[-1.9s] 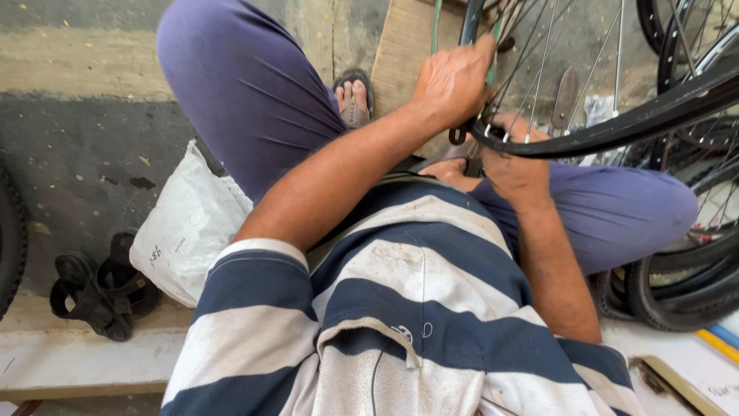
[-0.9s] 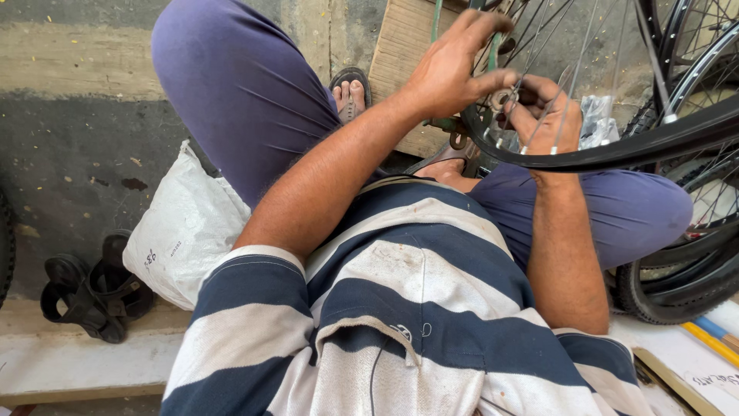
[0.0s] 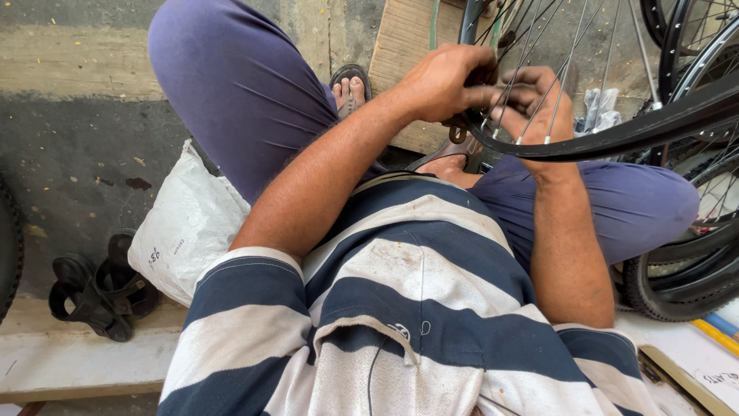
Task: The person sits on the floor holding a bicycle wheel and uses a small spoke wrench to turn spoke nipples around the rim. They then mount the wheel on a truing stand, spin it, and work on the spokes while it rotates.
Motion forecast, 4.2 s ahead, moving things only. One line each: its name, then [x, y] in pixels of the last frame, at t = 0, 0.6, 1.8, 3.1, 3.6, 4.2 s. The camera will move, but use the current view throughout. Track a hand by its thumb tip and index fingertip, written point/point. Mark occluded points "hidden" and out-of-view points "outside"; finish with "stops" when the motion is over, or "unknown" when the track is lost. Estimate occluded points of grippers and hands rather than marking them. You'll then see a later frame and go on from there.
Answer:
black spoked bicycle wheel without tire: [589, 64] [606, 38] [588, 52] [561, 34] [609, 55] [547, 82]
small round metal spoke wrench: [490, 86] [501, 100] [477, 84] [465, 89] [485, 61] [497, 66]
left hand: [496, 96]/[487, 71] [501, 118]/[509, 87] [480, 95]/[479, 71] [464, 101]/[464, 68] [546, 159]/[549, 121] [445, 151]/[455, 126]
right hand: [496, 110]/[509, 81] [497, 147]/[512, 138] [485, 140]/[497, 127] [483, 102]/[489, 79] [473, 76]/[486, 52] [486, 74]/[504, 51]

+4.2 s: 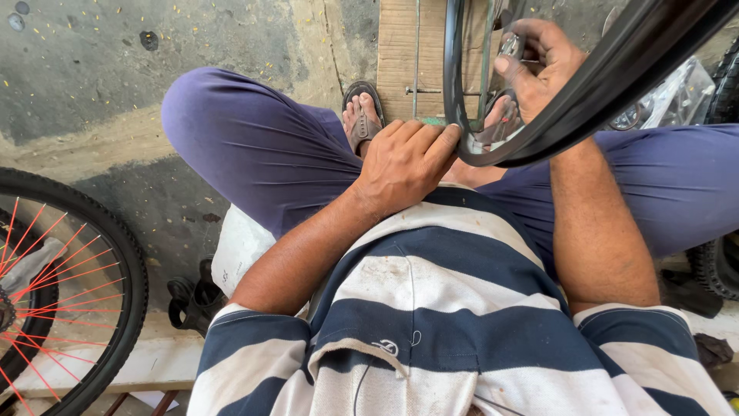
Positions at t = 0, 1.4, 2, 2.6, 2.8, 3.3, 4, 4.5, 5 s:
black spoked bicycle wheel without tire: [554, 58] [553, 58] [562, 60] [559, 63] [560, 62] [601, 19] [627, 2] outside outside
small round metal spoke wrench: [509, 46] [507, 49] [505, 49] [508, 49] [508, 50] [484, 77] [492, 89] [499, 100] [511, 111]
left hand: [454, 153]/[456, 127] [414, 114]/[416, 89] [456, 158]/[460, 127] [463, 168]/[463, 144] [469, 172]/[467, 147] [474, 41]/[468, 18] [503, 76]/[486, 49] [503, 115]/[508, 92] [503, 118]/[534, 83]
right hand: [498, 58]/[515, 28] [500, 65]/[515, 31] [501, 65]/[511, 30] [496, 63]/[513, 32] [496, 65]/[512, 36] [487, 93]/[487, 60] [487, 130]/[499, 110] [514, 146]/[523, 132] [525, 147]/[536, 128]

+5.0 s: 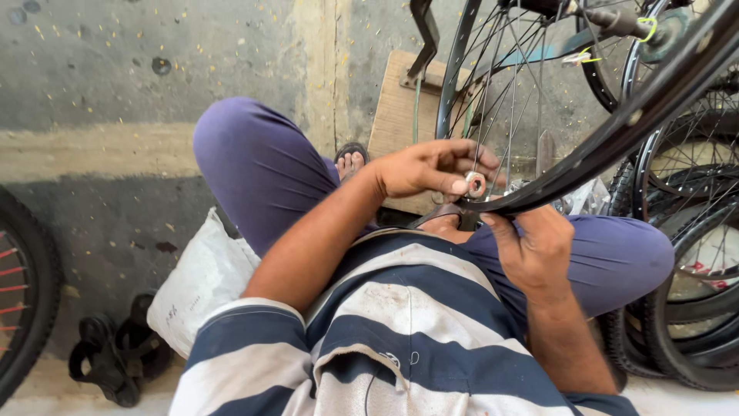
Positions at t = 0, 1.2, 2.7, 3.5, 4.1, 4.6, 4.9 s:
black spoked bicycle wheel without tire: [572, 81] [516, 149] stops
small round metal spoke wrench: [475, 184] [483, 139] [472, 142] stops
left hand: [470, 187]/[491, 167] [425, 192]/[429, 174] [401, 155]/[396, 155] [395, 143]/[388, 140] [439, 225]/[437, 196] [438, 214]/[444, 196] [438, 213]/[443, 196]
right hand: [486, 211]/[494, 198] [475, 147]/[489, 128] [465, 151]/[477, 134] stops

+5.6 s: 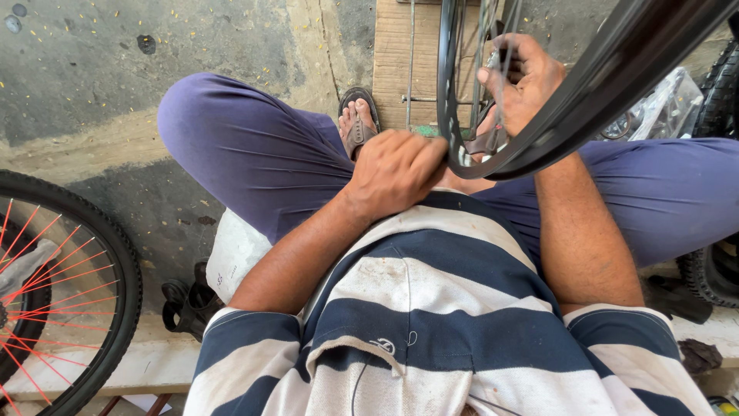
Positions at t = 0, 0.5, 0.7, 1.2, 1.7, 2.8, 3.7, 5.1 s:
left hand: [451, 161]/[444, 140] [445, 158]/[446, 137] [458, 174]/[452, 145] [424, 130]/[423, 112] [424, 107]/[419, 103] [431, 162]/[422, 141] [470, 188]/[456, 159] [452, 169]/[451, 147]

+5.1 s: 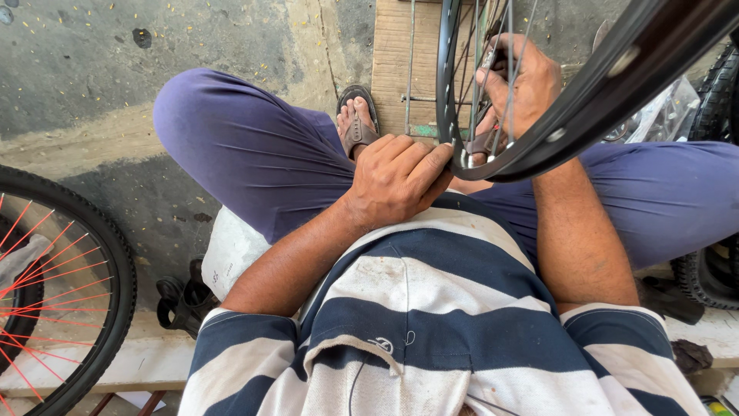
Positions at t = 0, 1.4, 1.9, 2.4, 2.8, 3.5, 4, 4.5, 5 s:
black spoked bicycle wheel without tire: [554, 64] [589, 45] [562, 66] [556, 65] [553, 65] [553, 72] [549, 73] [545, 71] [538, 71]
small round metal spoke wrench: [488, 59] [471, 81] [451, 86] [473, 79] [456, 97] [448, 87] [449, 91] [503, 83] [488, 110]
left hand: [451, 168]/[449, 145] [472, 58]/[474, 45] [451, 57]/[450, 44] [443, 148]/[440, 119] [440, 157]/[441, 137] [438, 155]/[442, 130] [447, 165]/[441, 126] [456, 166]/[456, 139] [435, 154]/[432, 129]
right hand: [482, 75]/[495, 50] [460, 88]/[479, 81] [454, 99]/[448, 73] [482, 88]/[481, 67] [462, 104]/[460, 81] [427, 96]/[455, 84] [449, 95]/[459, 81] [504, 85]/[502, 75] [486, 94]/[481, 95]

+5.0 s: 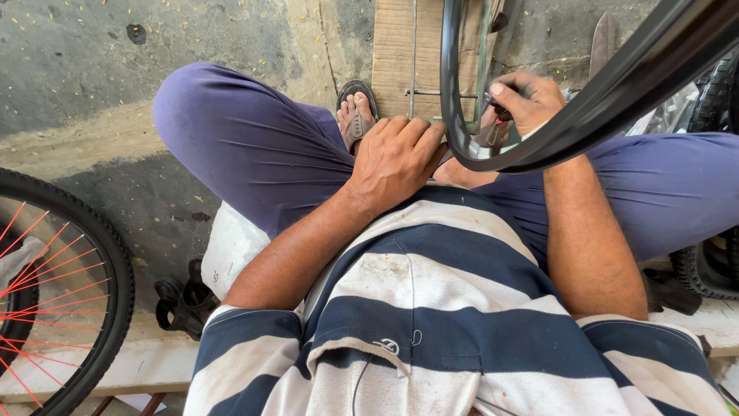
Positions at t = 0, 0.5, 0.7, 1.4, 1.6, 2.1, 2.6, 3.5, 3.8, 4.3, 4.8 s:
black spoked bicycle wheel without tire: [554, 64] [556, 64] [556, 64] [557, 62] [559, 57] [561, 61] [574, 49] [586, 34] [585, 34] [586, 20] [584, 25]
small round metal spoke wrench: [497, 104] [489, 108] [490, 105] [493, 101] [497, 90] [520, 69] [532, 62] [483, 78] [485, 92] [489, 121] [469, 83]
left hand: [446, 151]/[443, 125] [450, 152]/[445, 125] [451, 151]/[447, 124] [453, 151]/[458, 123] [459, 168]/[461, 140] [463, 163]/[463, 141] [456, 159]/[461, 132] [486, 91]/[480, 66] [492, 82]/[473, 54] [475, 122]/[506, 107] [475, 91]/[461, 64]
right hand: [494, 87]/[489, 89] [493, 84]/[485, 97] [499, 75]/[487, 94] [505, 67]/[494, 97] [504, 78]/[497, 91] [524, 74]/[525, 59] [523, 60]/[533, 41] [486, 102]/[496, 68] [471, 132]/[487, 119] [499, 160]/[509, 149] [487, 81]/[477, 56]

